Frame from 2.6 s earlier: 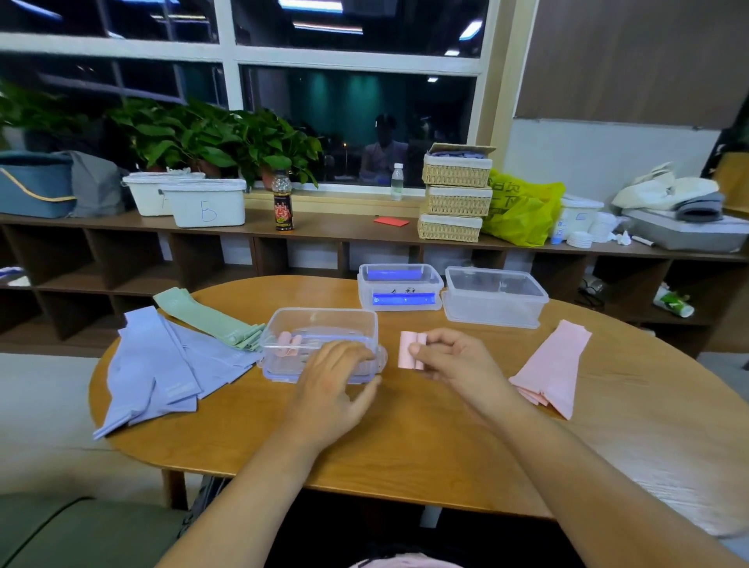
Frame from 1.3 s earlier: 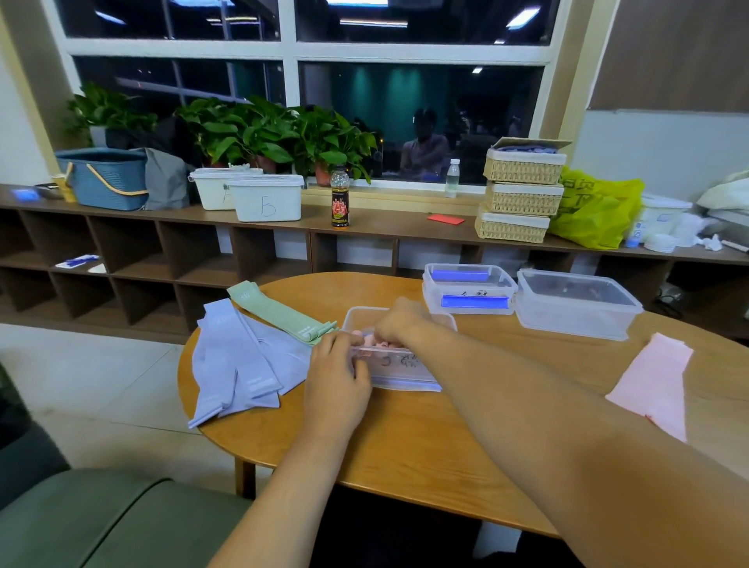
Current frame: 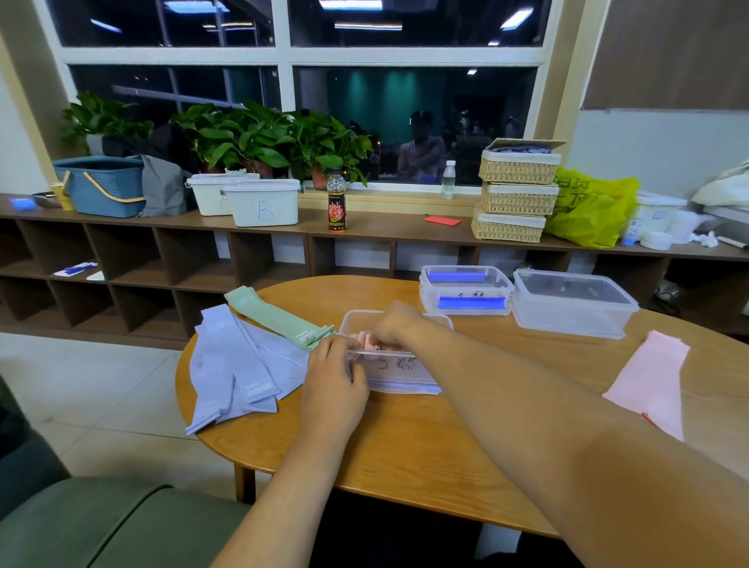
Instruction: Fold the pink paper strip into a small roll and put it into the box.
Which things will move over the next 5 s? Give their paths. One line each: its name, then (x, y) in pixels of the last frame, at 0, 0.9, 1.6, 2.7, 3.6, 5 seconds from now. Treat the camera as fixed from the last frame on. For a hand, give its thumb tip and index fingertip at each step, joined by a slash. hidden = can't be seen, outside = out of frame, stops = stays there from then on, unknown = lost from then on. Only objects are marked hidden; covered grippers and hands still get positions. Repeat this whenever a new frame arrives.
pink paper roll: (374, 343) hidden (397, 351) stops
pink paper strip: (646, 378) (646, 378) (656, 377) (616, 384) (540, 394) (546, 381)
left hand: (356, 359)/(359, 346) (379, 371)/(386, 356) (554, 413)/(560, 411) (549, 416)/(561, 383) (522, 366)/(527, 370) (553, 431)/(557, 405)
right hand: (376, 340)/(383, 338) (404, 324)/(407, 331) (636, 418)/(633, 398) (579, 403)/(575, 411) (555, 396)/(548, 366) (583, 432)/(570, 398)

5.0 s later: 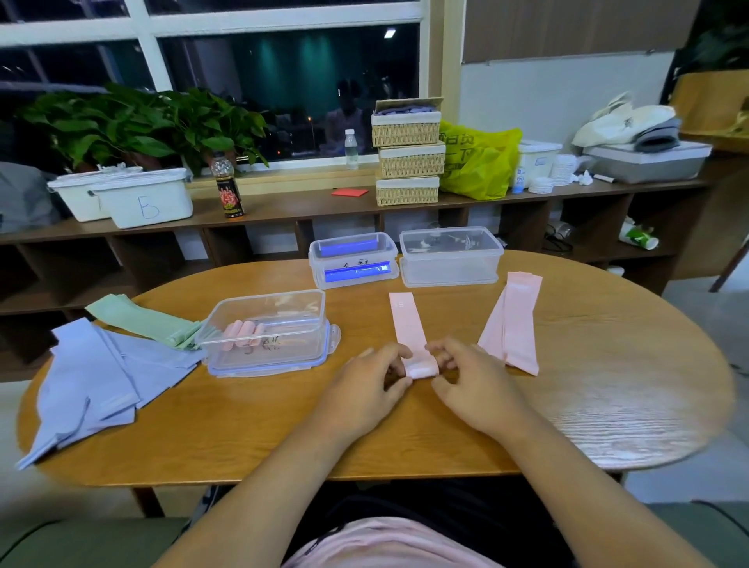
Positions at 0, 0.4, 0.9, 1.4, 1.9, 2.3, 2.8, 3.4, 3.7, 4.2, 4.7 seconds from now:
pink paper strip: (411, 335) (411, 340) (415, 348) (411, 350) (410, 352) (409, 354) (409, 353) (408, 349) (409, 347) (409, 342) (408, 335)
left hand: (410, 380)/(412, 356) (398, 363)/(403, 358) (428, 409)/(422, 398) (407, 405)/(411, 393) (410, 407)/(413, 404) (409, 413)/(414, 409) (413, 407)/(416, 403) (392, 403)/(410, 388) (381, 402)/(407, 382) (382, 400)/(410, 370) (378, 394)/(403, 359)
right hand: (434, 376)/(424, 347) (432, 357)/(424, 342) (450, 404)/(434, 391) (430, 407)/(421, 391) (431, 412)/(426, 408) (432, 416)/(427, 413) (431, 409)/(423, 404) (439, 406)/(414, 396) (438, 402)/(414, 387) (440, 395)/(414, 378) (422, 368)/(408, 355)

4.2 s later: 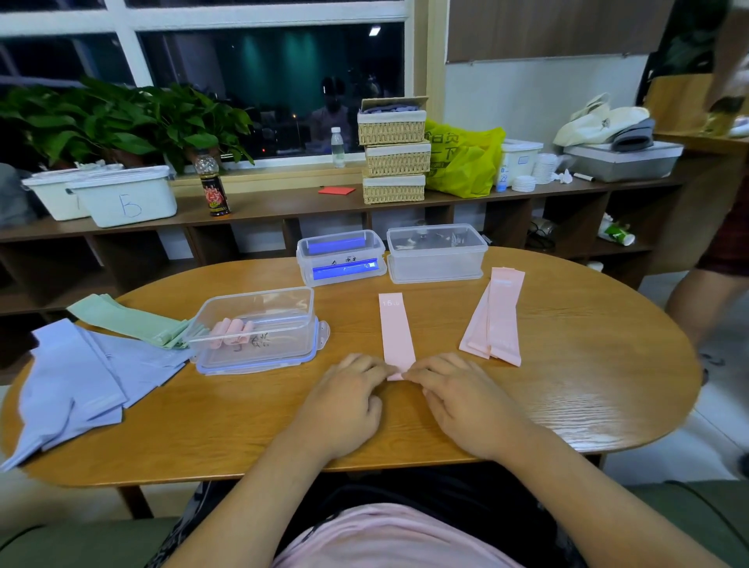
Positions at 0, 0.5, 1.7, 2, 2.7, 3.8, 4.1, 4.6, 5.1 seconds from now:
pink paper strip: (397, 336) (396, 329) (394, 319) (393, 316) (397, 331) (403, 356) (405, 355) (407, 342) (416, 340)
left hand: (371, 393)/(398, 363) (367, 387)/(392, 352) (371, 362)/(390, 326) (382, 349)/(394, 319) (370, 355)/(372, 324) (380, 387)/(398, 349) (386, 383)/(401, 358) (402, 351)/(403, 323) (411, 341)/(411, 326)
right hand: (428, 387)/(402, 371) (410, 361)/(397, 349) (399, 337)/(396, 331) (406, 338)/(397, 322) (399, 345)/(395, 338) (420, 380)/(405, 369) (419, 377)/(403, 355) (429, 371)/(422, 343) (430, 365)/(424, 342)

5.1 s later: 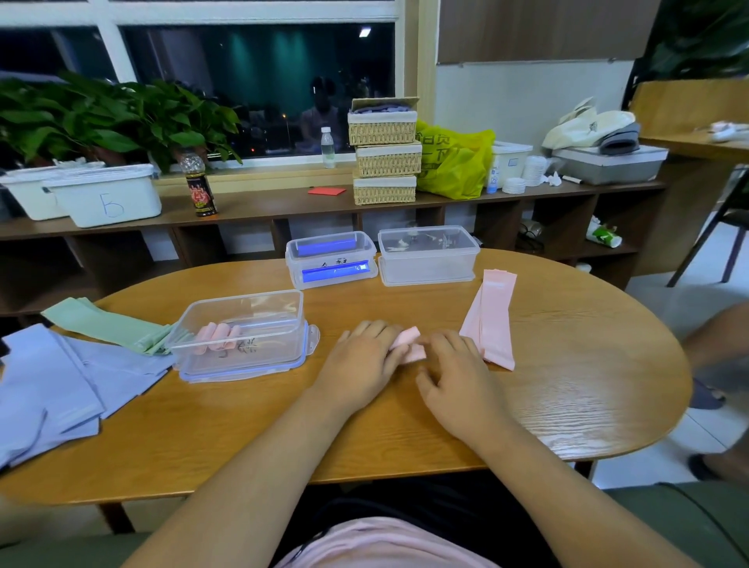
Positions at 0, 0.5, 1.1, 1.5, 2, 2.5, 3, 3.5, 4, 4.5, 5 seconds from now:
pink paper strip: (408, 344) (397, 356) (397, 369) (381, 363) (307, 347) (235, 300) (248, 330) (239, 329) stops
left hand: (403, 345)/(403, 330) (399, 365)/(391, 350) (418, 386)/(405, 333) (388, 375)/(381, 331) (313, 369)/(300, 324) (191, 351)/(194, 333) (196, 357)/(198, 343) (190, 364)/(194, 339) (191, 365)/(194, 338) (278, 367)/(287, 351) (381, 369)/(391, 354)
right hand: (422, 370)/(416, 347) (404, 368)/(408, 348) (409, 367)/(388, 361) (378, 357)/(365, 365) (301, 354)/(301, 344) (236, 301)/(240, 303) (246, 321)/(251, 316) (235, 324)/(247, 317) (249, 322)/(256, 319) (336, 311)/(332, 316) (489, 365)/(481, 335)

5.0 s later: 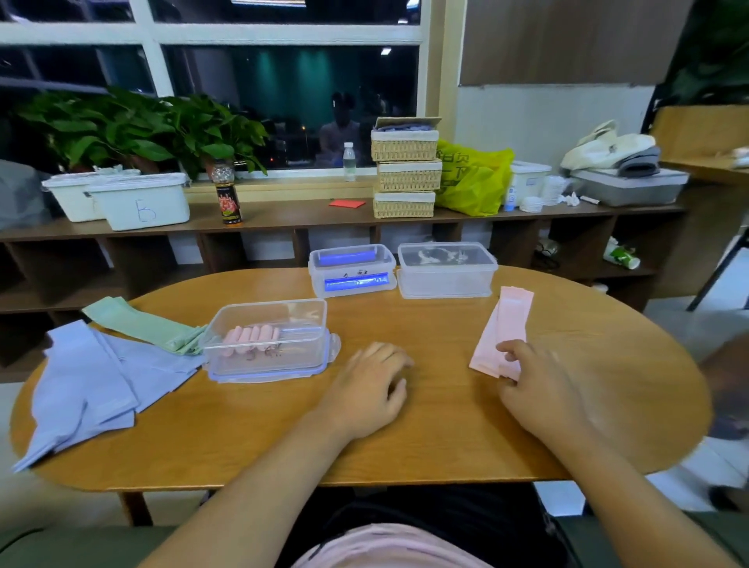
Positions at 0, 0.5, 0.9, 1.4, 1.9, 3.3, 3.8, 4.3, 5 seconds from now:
pink paper strip: (513, 330) (486, 332) (411, 352) (410, 354) (404, 307) (405, 363) (405, 355) stops
left hand: (402, 378)/(411, 364) (401, 370)/(396, 336) (384, 357)/(389, 338) (377, 347)/(377, 335) (403, 268)/(410, 267) (398, 347)/(403, 327) (390, 368)/(397, 361) (404, 405)/(403, 403) (403, 413)/(402, 396)
right hand: (507, 381)/(499, 350) (431, 330)/(428, 324) (417, 353)/(402, 331) (408, 357)/(397, 337) (408, 350)/(413, 323) (421, 375)/(411, 366) (430, 374)/(414, 360) (437, 404)/(414, 381) (417, 411)/(408, 393)

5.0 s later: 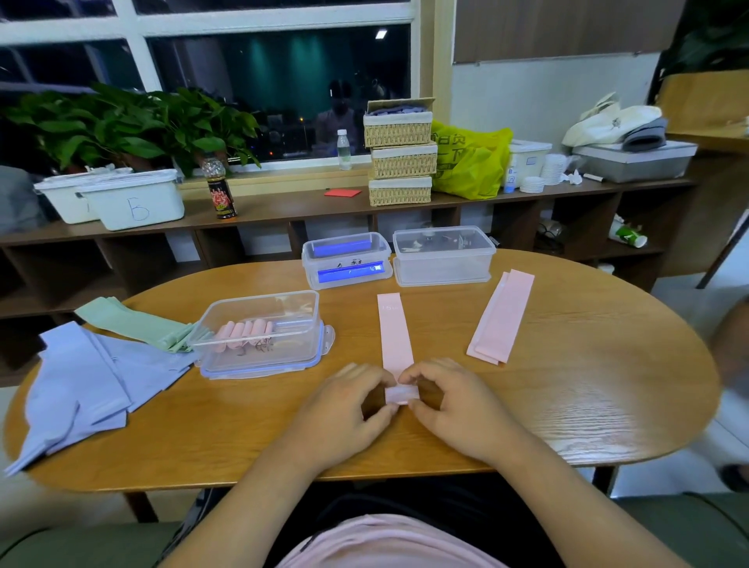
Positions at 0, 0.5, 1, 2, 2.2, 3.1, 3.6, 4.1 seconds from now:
left hand: (396, 404)/(395, 386) (399, 411)/(398, 382) (390, 395)/(397, 390) (398, 410)/(404, 407) (399, 407)/(402, 403) (398, 399)/(397, 369) (393, 398)/(396, 380) (391, 393)/(393, 364)
right hand: (411, 401)/(401, 383) (416, 403)/(400, 378) (413, 393)/(407, 391) (413, 409)/(411, 408) (413, 404)/(410, 406) (424, 403)/(393, 386) (425, 400)/(395, 371) (423, 398)/(404, 372)

